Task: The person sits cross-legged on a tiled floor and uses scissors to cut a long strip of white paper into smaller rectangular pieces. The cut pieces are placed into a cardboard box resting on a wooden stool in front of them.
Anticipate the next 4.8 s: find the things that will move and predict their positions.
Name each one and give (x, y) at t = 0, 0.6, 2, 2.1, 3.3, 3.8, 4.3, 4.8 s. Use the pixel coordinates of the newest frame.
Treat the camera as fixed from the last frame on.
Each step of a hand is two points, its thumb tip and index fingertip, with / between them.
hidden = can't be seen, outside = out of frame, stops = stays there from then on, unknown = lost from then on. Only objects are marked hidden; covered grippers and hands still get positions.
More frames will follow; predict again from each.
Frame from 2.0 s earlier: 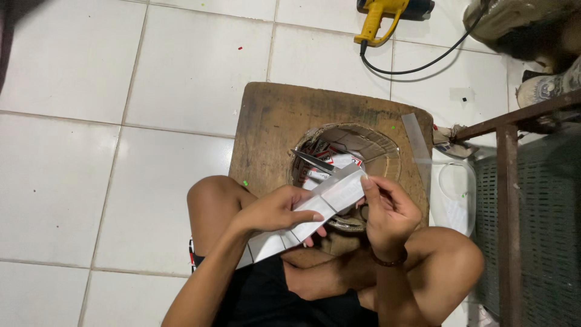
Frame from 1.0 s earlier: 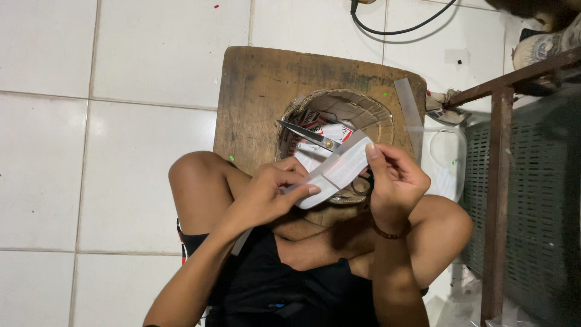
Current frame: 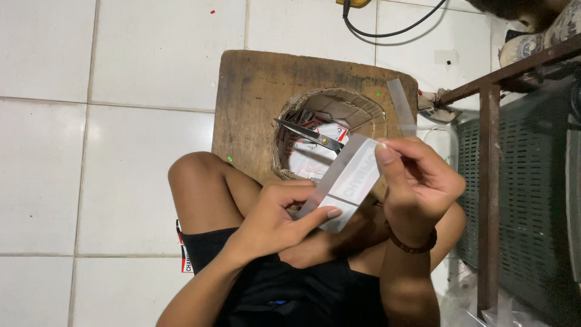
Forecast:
black metal scissors: (323, 140) (323, 140) (354, 154) (370, 177) (335, 211) (336, 216) (339, 222) (374, 154)
stacked white label strips: (338, 193) (335, 201) (241, 158) (241, 159) (304, 193) (305, 193) (271, 206) (285, 223)
left hand: (344, 214)/(327, 224) (337, 227)/(350, 235) (244, 163)/(237, 195) (250, 160)/(226, 198) (320, 195)/(310, 209) (321, 194)/(300, 217) (321, 197)/(301, 211) (337, 230)/(324, 244)
right hand: (383, 150)/(385, 149) (376, 153)/(371, 153) (359, 193)/(362, 184) (360, 201)/(364, 202) (351, 263)/(340, 261) (343, 262)/(344, 263) (338, 263)/(346, 266) (334, 203)/(352, 204)

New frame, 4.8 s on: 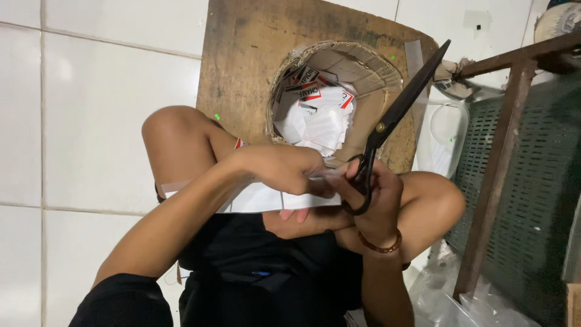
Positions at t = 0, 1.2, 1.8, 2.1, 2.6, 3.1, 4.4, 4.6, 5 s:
black metal scissors: (381, 130) (331, 232) (326, 223) (326, 223) (325, 222) (324, 217) (326, 216) (327, 212) (346, 194)
stacked white label strips: (271, 198) (301, 172) (308, 185) (309, 184) (309, 183) (307, 181) (287, 201) (282, 200) (288, 197)
left hand: (328, 212)/(312, 225) (302, 183)/(289, 206) (311, 196)/(295, 217) (311, 196)/(297, 217) (311, 196)/(296, 219) (309, 195)/(296, 216) (318, 195)/(303, 222) (318, 193)/(300, 218) (325, 193)/(307, 215)
right hand: (327, 181)/(346, 183) (348, 303)/(322, 268) (338, 291)/(324, 266) (341, 295)/(324, 264) (340, 292)/(321, 264) (335, 281)/(327, 263) (326, 266)/(333, 265) (324, 261)/(331, 261) (335, 229)/(349, 251)

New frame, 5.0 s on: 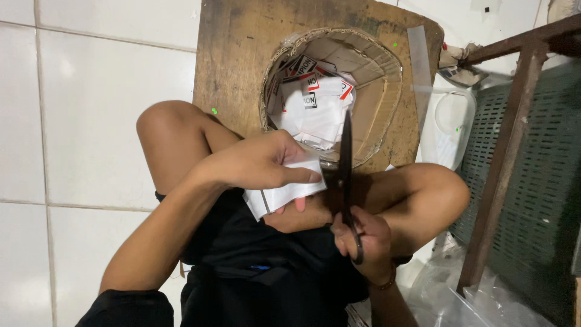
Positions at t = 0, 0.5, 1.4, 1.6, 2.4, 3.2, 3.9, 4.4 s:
black metal scissors: (346, 186) (354, 151) (386, 141) (384, 135) (375, 128) (384, 126) (341, 213) (328, 197)
stacked white label strips: (283, 191) (292, 210) (303, 211) (310, 212) (306, 211) (304, 204) (311, 154) (308, 161)
left hand: (322, 186)/(304, 209) (318, 215)/(301, 216) (295, 220)/(294, 215) (302, 221)/(298, 225) (298, 226)/(298, 224) (300, 208)/(304, 208) (311, 154)/(287, 167) (313, 161)/(297, 169)
right hand: (335, 223)/(349, 244) (327, 198)/(336, 197) (363, 188)/(375, 197) (367, 183)/(375, 186) (369, 180)/(371, 181) (372, 176)/(376, 181) (356, 268)/(326, 252) (333, 246)/(321, 238)

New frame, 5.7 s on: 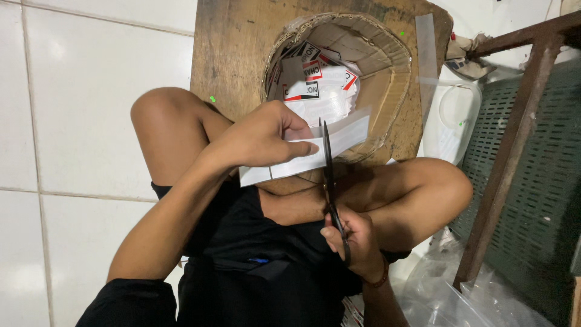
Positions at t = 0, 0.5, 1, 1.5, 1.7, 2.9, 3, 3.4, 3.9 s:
black metal scissors: (330, 189) (347, 179) (372, 138) (396, 136) (394, 138) (339, 217) (334, 211) (333, 205) (331, 203)
stacked white label strips: (292, 162) (286, 168) (311, 189) (309, 190) (307, 192) (318, 157) (321, 160) (324, 167) (301, 181)
left hand: (315, 153)/(302, 162) (320, 159)/(312, 169) (314, 198)/(308, 195) (291, 198)/(285, 204) (291, 202)/(291, 203) (305, 165)/(300, 170) (308, 168)/(304, 172) (314, 175)/(311, 176) (313, 174)/(306, 180)
right hand: (323, 232)/(328, 235) (331, 216)/(336, 230) (344, 182)/(349, 187) (369, 177)/(373, 184) (366, 178)/(370, 189) (347, 272)/(331, 253) (335, 261)/(326, 247) (334, 261)/(327, 246) (335, 261)/(335, 250)

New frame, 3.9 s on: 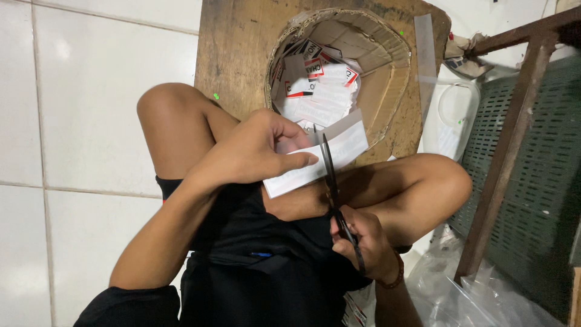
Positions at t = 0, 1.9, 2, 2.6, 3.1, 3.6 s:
black metal scissors: (333, 195) (371, 165) (374, 166) (360, 179) hidden hidden
long white Champion label strip: (161, 204) (161, 204) (161, 204) (161, 204) (152, 189) (97, 209)
right hand: (337, 250)/(337, 242) (374, 191)/(376, 206) (375, 190)/(376, 208) (380, 185)/(376, 195) (353, 157)/(356, 159) (322, 153)/(333, 152)

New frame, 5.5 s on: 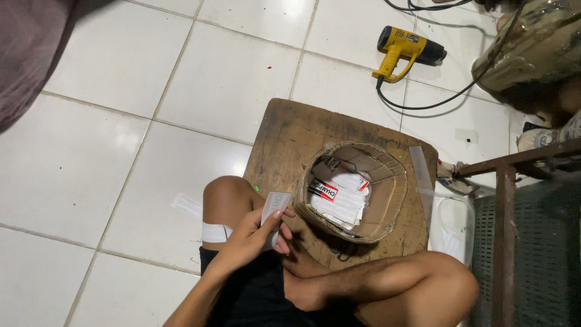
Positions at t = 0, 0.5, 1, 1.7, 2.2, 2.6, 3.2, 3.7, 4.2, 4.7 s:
long white Champion label strip: (259, 227) (273, 227) (273, 255) (263, 228) (261, 234) stops
long white Champion label strip: hidden hidden (446, 299) (331, 238) (337, 269) (344, 257) (341, 252) stops
left hand: (281, 215)/(296, 221) (294, 213)/(313, 223) (348, 252)/(353, 265) (343, 251)/(353, 252) (352, 278)/(362, 274) (362, 281)/(361, 284) (362, 285)/(369, 281) (364, 280)/(363, 290) (366, 280)/(368, 287) (363, 276)/(369, 286)

